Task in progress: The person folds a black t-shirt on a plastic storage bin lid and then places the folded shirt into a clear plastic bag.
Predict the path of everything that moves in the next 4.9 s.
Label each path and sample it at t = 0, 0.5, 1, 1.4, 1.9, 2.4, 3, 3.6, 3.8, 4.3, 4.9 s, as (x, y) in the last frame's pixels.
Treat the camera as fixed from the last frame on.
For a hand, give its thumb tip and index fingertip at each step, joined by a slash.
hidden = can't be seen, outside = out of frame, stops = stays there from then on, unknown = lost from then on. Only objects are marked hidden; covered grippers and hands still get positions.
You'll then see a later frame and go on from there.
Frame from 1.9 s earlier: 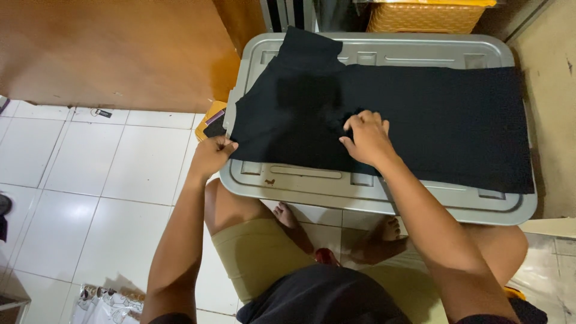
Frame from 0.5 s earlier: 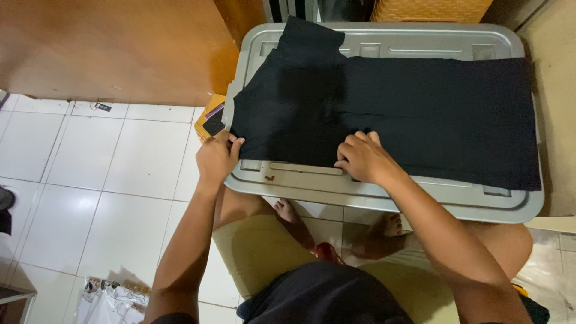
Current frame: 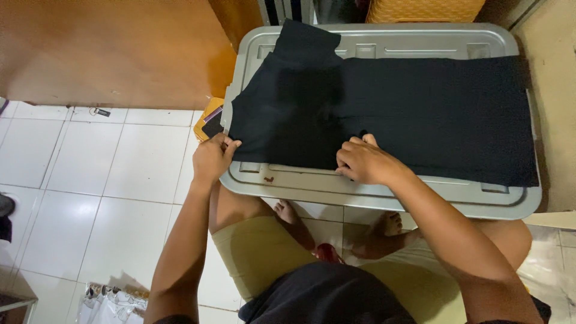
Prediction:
left hand: (239, 142)/(229, 147) (241, 148)/(239, 142) (281, 175)/(263, 144) (282, 174)/(280, 147) (325, 169)/(324, 160) (330, 167)/(325, 166) (362, 179)/(366, 177) (398, 166)/(396, 130) (386, 165)/(379, 126) (306, 121)/(294, 96) (275, 94)/(273, 88)
right hand: (338, 170)/(348, 167) (331, 174)/(336, 166) (322, 177)/(319, 165) (342, 176)/(340, 166) (443, 174)/(448, 165) (515, 167)/(510, 169) (519, 189)/(525, 186) (453, 155)/(475, 125) (455, 152)/(476, 122) (329, 137)/(329, 116) (322, 112)/(331, 90)

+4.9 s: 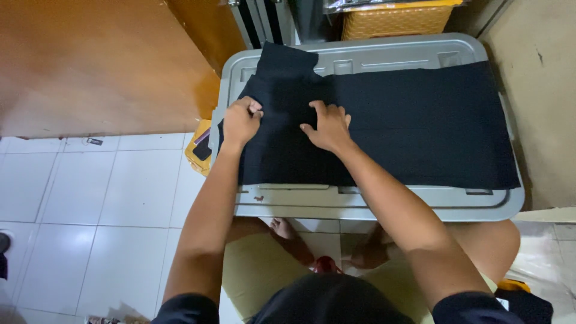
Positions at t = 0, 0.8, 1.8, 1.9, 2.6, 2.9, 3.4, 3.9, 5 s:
black t-shirt: (362, 126) (363, 127) (359, 126) (358, 127) (358, 127) (358, 127) (362, 128) (355, 123) (365, 150)
left hand: (260, 115)/(257, 109) (252, 107)/(251, 105) (248, 135)/(245, 129) (273, 145)/(268, 126) (260, 121)/(252, 114) (280, 81)/(292, 65) (271, 75)/(253, 68) (250, 55)/(250, 64) (251, 135)/(239, 131)
right hand: (305, 129)/(313, 107) (294, 159)/(286, 145) (295, 165)/(291, 160) (291, 158)/(287, 150) (361, 118)/(361, 107) (398, 84)/(400, 62) (380, 80)/(382, 71) (396, 76)/(400, 70) (379, 146)/(380, 136)

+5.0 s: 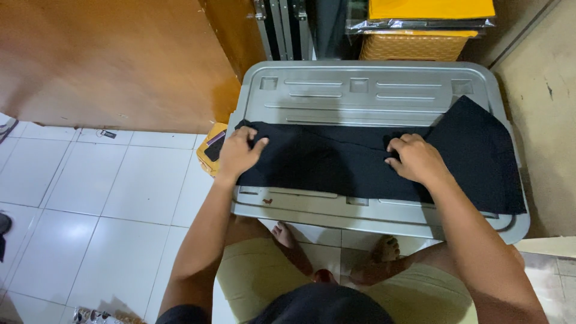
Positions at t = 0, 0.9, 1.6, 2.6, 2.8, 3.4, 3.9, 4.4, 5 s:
black t-shirt: (376, 163) (356, 160) (357, 159) (360, 161) (360, 162) (359, 161) (358, 161) (369, 162) (372, 162)
left hand: (266, 139)/(255, 134) (273, 147)/(271, 140) (335, 183)/(328, 159) (319, 164)/(326, 156) (314, 159)/(320, 159) (314, 161)/(321, 159) (315, 167)/(322, 160) (253, 147)/(245, 140) (246, 126)/(243, 119)
right hand: (390, 161)/(391, 152) (478, 139)/(479, 140) (497, 141)/(507, 136) (506, 154)/(505, 144) (511, 157)/(512, 148) (503, 155)/(500, 143) (498, 164)/(504, 152) (439, 166)/(445, 149) (344, 165)/(343, 145)

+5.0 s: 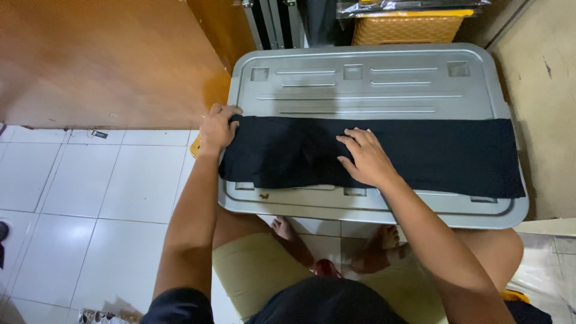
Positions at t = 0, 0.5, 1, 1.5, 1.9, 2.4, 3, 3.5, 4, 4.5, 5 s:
left hand: (238, 122)/(235, 115) (225, 120)/(225, 116) (259, 173)/(247, 168) (259, 175)/(246, 168) (258, 185)/(257, 173) (258, 184)/(266, 174) (238, 156)/(240, 141) (233, 131)/(234, 129) (256, 136)/(258, 124) (270, 161)/(271, 154) (271, 118)/(261, 134)
right hand: (340, 158)/(338, 137) (341, 158)/(340, 140) (312, 191)/(309, 176) (312, 187)/(309, 181) (315, 190)/(314, 184) (274, 188)/(274, 185) (271, 185)/(269, 179) (271, 189)/(271, 181) (269, 184)/(268, 182) (271, 159)/(272, 153) (311, 154)/(312, 126)

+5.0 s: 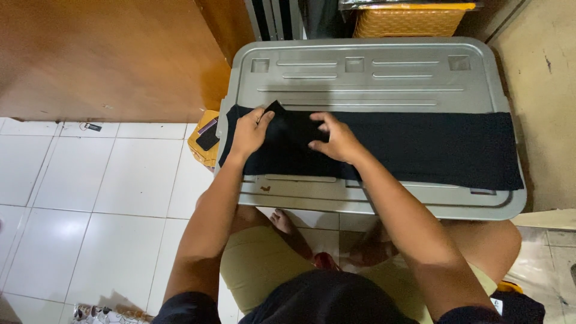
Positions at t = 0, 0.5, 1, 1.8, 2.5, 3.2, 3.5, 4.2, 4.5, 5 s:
black t-shirt: (369, 147) (370, 146) (368, 145) (365, 144) (346, 146) (352, 144) (367, 146) (368, 143) (348, 144) (347, 143)
left hand: (273, 109)/(262, 126) (264, 124)/(259, 130) (260, 128)/(254, 133) (298, 150)/(295, 132) (333, 163)/(328, 141) (341, 164)/(334, 141) (405, 167)/(411, 142) (424, 142)/(426, 132) (390, 120)/(392, 127) (389, 144)/(373, 126)
right hand: (313, 146)/(314, 118) (323, 133)/(327, 117) (319, 143)/(323, 124) (327, 154)/(332, 136) (485, 141)/(519, 143) (508, 145)/(498, 127) (535, 137)/(531, 111) (460, 137)/(457, 118) (391, 127)/(396, 130) (451, 146)/(456, 126)

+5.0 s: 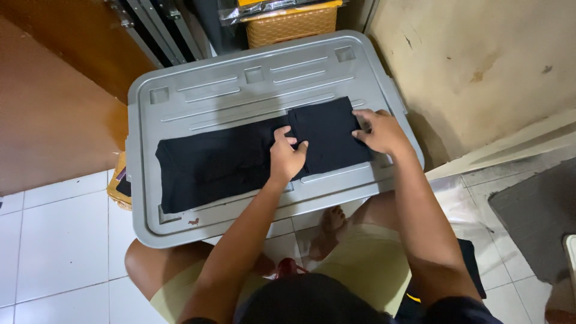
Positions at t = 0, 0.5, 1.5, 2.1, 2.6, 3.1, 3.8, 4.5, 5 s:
black t-shirt: (265, 153) (267, 155) (267, 154) (267, 155) (282, 148) (292, 143) (251, 154) (249, 152) (245, 155)
left hand: (305, 143)/(287, 129) (336, 141)/(311, 114) (297, 160)/(296, 153) (314, 166)/(306, 138) (318, 168)/(315, 144) (257, 155)/(254, 147) (198, 125)/(229, 136) (208, 152)/(206, 144) (217, 157)/(211, 131)
right hand: (354, 132)/(355, 113) (329, 128)/(325, 107) (346, 135)/(355, 109) (350, 132)/(353, 109) (364, 130)/(359, 104) (360, 113)/(351, 81) (239, 139)/(231, 114) (265, 145)/(262, 127) (288, 142)/(284, 124)

